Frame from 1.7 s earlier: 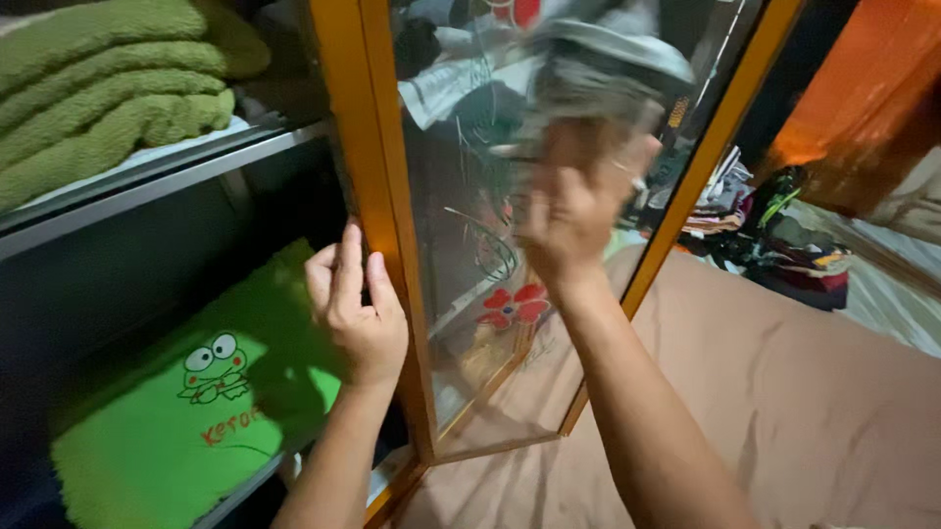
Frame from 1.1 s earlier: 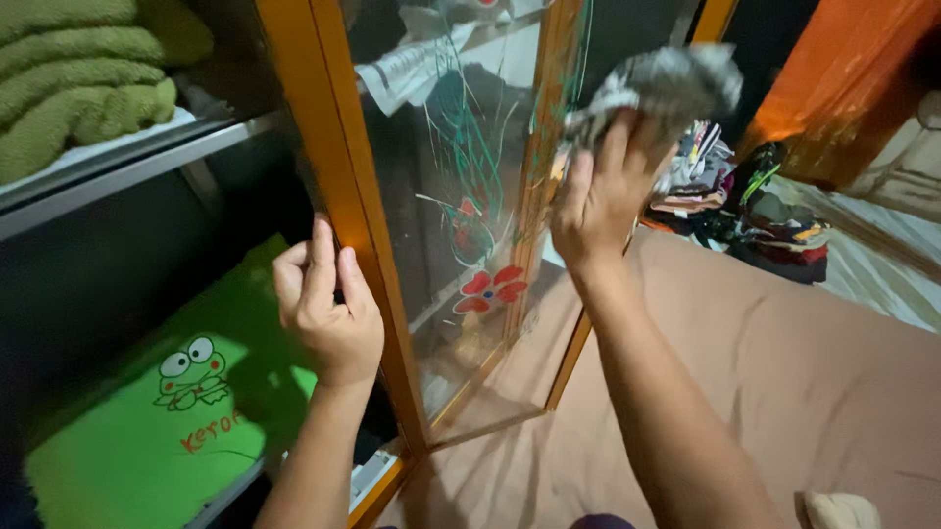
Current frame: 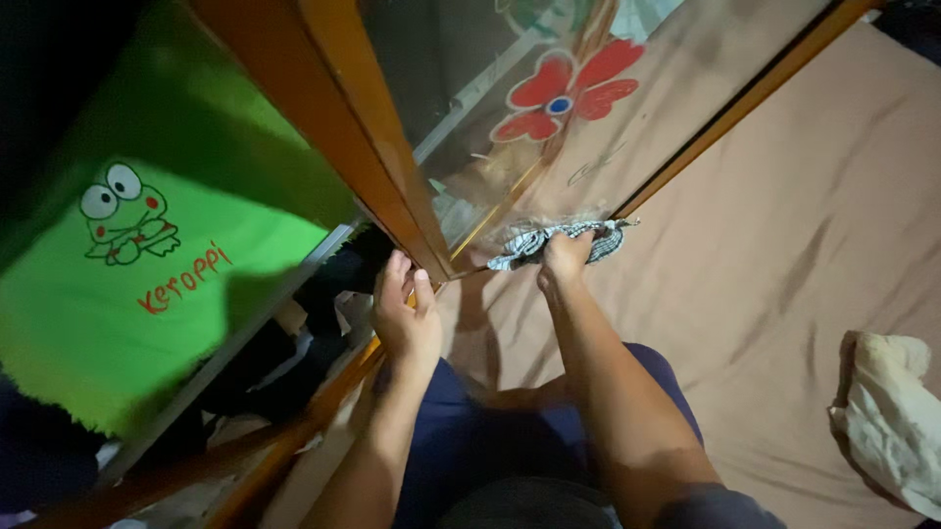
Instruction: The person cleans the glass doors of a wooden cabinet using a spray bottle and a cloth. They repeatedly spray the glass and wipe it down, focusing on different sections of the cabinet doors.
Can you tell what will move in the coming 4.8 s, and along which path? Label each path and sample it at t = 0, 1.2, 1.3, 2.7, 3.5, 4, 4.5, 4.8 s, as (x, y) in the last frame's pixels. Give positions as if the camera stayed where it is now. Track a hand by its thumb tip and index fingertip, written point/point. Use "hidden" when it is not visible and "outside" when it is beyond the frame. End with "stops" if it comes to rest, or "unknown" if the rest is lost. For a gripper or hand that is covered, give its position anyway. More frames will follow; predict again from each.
black-and-white checkered cloth: (556, 240) (476, 283) (471, 283) (621, 153) (458, 229) outside outside (402, 114)
left hand: (417, 274)/(399, 249) (428, 293)/(420, 262) (426, 296)/(418, 262) (382, 247)/(337, 204) (349, 241)/(348, 191) (303, 220)/(280, 155) (284, 209)/(266, 113) (296, 204)/(282, 108)
right hand: (555, 234)/(574, 210) (466, 280)/(465, 271) (454, 277)/(444, 270) (537, 180)/(599, 154) (430, 270)/(429, 234) (387, 77)/(427, 65) outside (428, 145)/(400, 104)

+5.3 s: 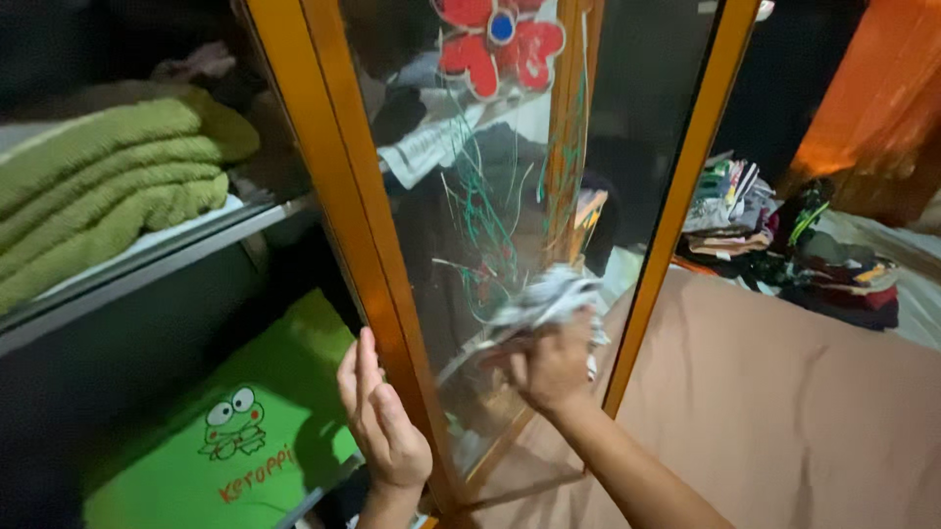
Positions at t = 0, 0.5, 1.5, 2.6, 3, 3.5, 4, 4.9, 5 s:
black-and-white checkered cloth: (551, 309) (607, 76) (593, 62) (360, 254) (369, 221) (462, 252) (458, 427) (556, 451) (555, 450)
left hand: (376, 387)/(364, 334) (354, 279)/(302, 236) (293, 90)/(267, 68) (120, 267)/(83, 241) (249, 360)/(230, 337) (380, 354)/(357, 363) (398, 491)/(388, 511) (436, 494)/(430, 494) (436, 492)/(429, 492)
right hand: (511, 342)/(539, 300) (545, 185)/(587, 123) (541, 155)/(579, 105) (381, 315)/(396, 312) (371, 334)/(403, 316) (452, 348)/(452, 304) (458, 454)/(464, 437) (570, 446)/(572, 437) (574, 445)/(573, 431)

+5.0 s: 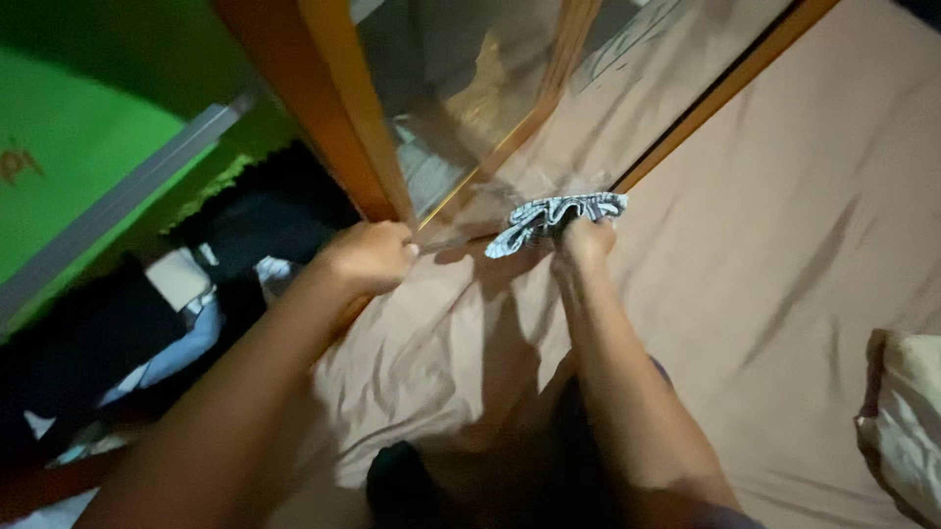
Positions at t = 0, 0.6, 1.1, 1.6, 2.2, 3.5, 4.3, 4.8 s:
black-and-white checkered cloth: (553, 219) (565, 163) (594, 177) (496, 187) (482, 173) (654, 97) (483, 157) (645, 66)
left hand: (414, 251)/(403, 251) (411, 243)/(407, 244) (412, 226)/(380, 234) (403, 210)/(371, 219) (394, 214)/(372, 215) (398, 217)/(365, 228) (393, 215)/(376, 218) (388, 212)/(361, 221)
right hand: (577, 214)/(579, 199) (525, 190)/(543, 168) (611, 156)/(643, 144) (490, 197)/(494, 176) (470, 187)/(473, 166) (608, 132)/(667, 96) (491, 186)/(487, 174) (609, 101)/(671, 43)

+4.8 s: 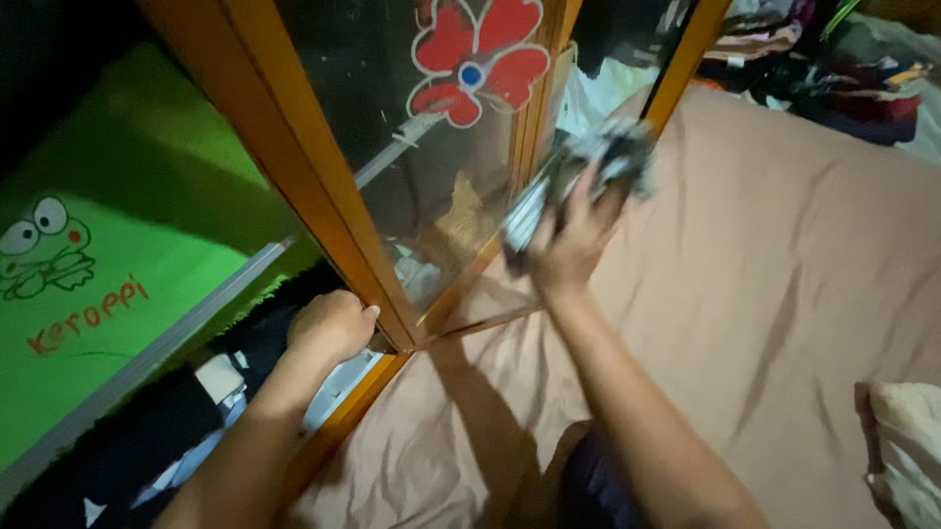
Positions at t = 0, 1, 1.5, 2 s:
black-and-white checkered cloth: (581, 179) (394, 145) outside (804, 53)
left hand: (376, 309)/(356, 317) (311, 219)/(290, 225) (322, 225)/(297, 246) (471, 136)/(436, 69)
right hand: (557, 207)/(597, 162) (423, 199)/(394, 178) (535, 56)/(541, 15) (840, 8)/outside

